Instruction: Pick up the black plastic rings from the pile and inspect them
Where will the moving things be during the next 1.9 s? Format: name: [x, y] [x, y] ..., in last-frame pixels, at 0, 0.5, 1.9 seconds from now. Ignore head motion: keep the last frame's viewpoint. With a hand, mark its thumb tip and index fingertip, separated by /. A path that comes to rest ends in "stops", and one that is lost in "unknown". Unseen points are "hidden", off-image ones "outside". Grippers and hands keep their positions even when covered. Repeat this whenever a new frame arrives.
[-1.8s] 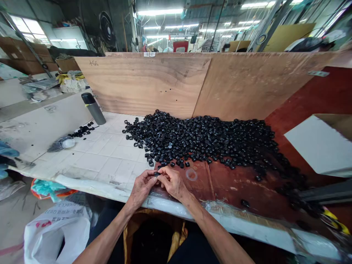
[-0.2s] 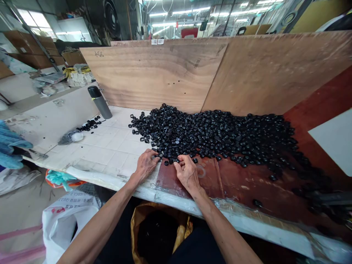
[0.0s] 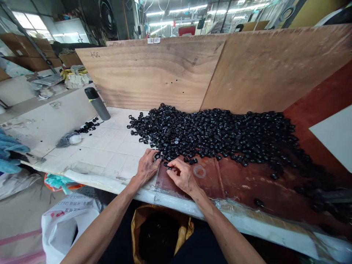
black plastic ring: [157, 156] [161, 167] [165, 168]
left hand: [158, 159]/[159, 152] [160, 173]/[157, 164] [165, 171]/[164, 166]
right hand: [169, 170]/[167, 167] [176, 164]/[177, 162] [169, 169]/[167, 168]

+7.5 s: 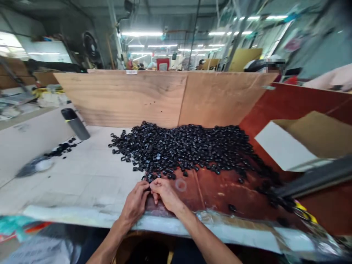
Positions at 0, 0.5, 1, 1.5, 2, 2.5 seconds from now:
black plastic ring: [150, 188] [146, 187] [147, 190] [149, 199] hidden hidden
left hand: [146, 190]/[151, 186] [146, 190]/[146, 186] [147, 194]/[148, 189] [148, 206]/[151, 201] [151, 184]/[152, 182] [145, 191]/[145, 185]
right hand: [150, 182]/[152, 188] [148, 189]/[148, 188] [149, 189]/[150, 190] [154, 185]/[155, 189] [173, 179]/[171, 174] [164, 183]/[159, 179]

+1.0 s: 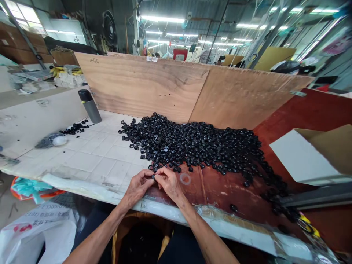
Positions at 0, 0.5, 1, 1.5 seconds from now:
black plastic ring: [153, 176] [155, 185] hidden hidden
left hand: [153, 180]/[154, 176] [153, 190]/[156, 187] [156, 172]/[157, 170] [150, 177]/[151, 171]
right hand: [156, 176]/[156, 177] [160, 173]/[161, 176] [177, 171]/[176, 166] [169, 173]/[165, 169]

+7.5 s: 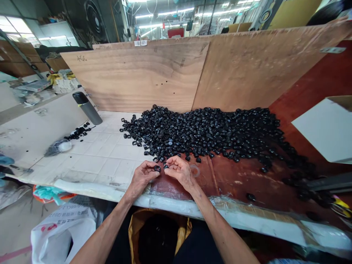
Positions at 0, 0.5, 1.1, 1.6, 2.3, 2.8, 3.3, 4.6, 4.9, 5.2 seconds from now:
black plastic ring: [157, 169] [160, 169] [160, 169] [159, 170] [150, 174] [150, 170] stops
left hand: [159, 172]/[156, 167] [159, 173]/[157, 174] [161, 173]/[160, 168] [160, 174]/[160, 168] [151, 177]/[152, 173] [152, 175]/[153, 171] unknown
right hand: [166, 170]/[167, 164] [162, 171]/[163, 167] [162, 170]/[162, 166] [163, 171]/[159, 170] [155, 175]/[155, 171] [152, 170]/[151, 169] [152, 170]/[155, 177] [155, 174]/[153, 173] [155, 171]/[155, 177] [154, 173]/[153, 174]

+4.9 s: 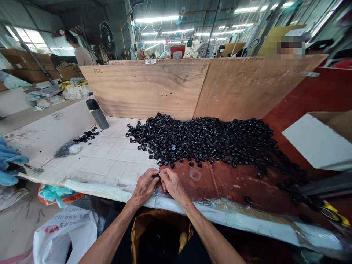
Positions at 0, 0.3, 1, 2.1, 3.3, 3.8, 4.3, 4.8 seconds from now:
left hand: [158, 178]/[160, 174] [158, 176]/[160, 174] [157, 180]/[159, 175] [159, 184]/[158, 181] [164, 174]/[164, 170] [166, 179]/[164, 172] [167, 179]/[166, 174] [162, 173]/[162, 169]
right hand: [161, 172]/[161, 178] [161, 174]/[159, 175] [162, 173]/[160, 179] [171, 184]/[170, 179] [166, 172]/[165, 171] [165, 176]/[166, 175] unknown

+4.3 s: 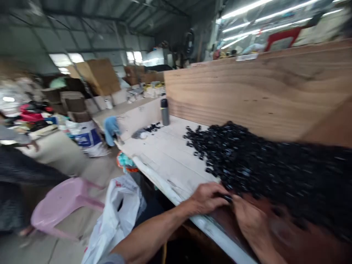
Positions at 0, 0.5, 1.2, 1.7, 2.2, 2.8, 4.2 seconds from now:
black plastic ring: [228, 198] [225, 190] [227, 192] [229, 192] [235, 223] hidden hidden
bunch of black plastic rings: hidden hidden hidden hidden hidden [240, 175] [231, 186]
left hand: [231, 205]/[228, 197] [223, 193]/[225, 188] [227, 196]/[226, 191] [227, 195]/[227, 191] [232, 221]/[236, 222] [223, 194]/[225, 162] [222, 202]/[225, 199]

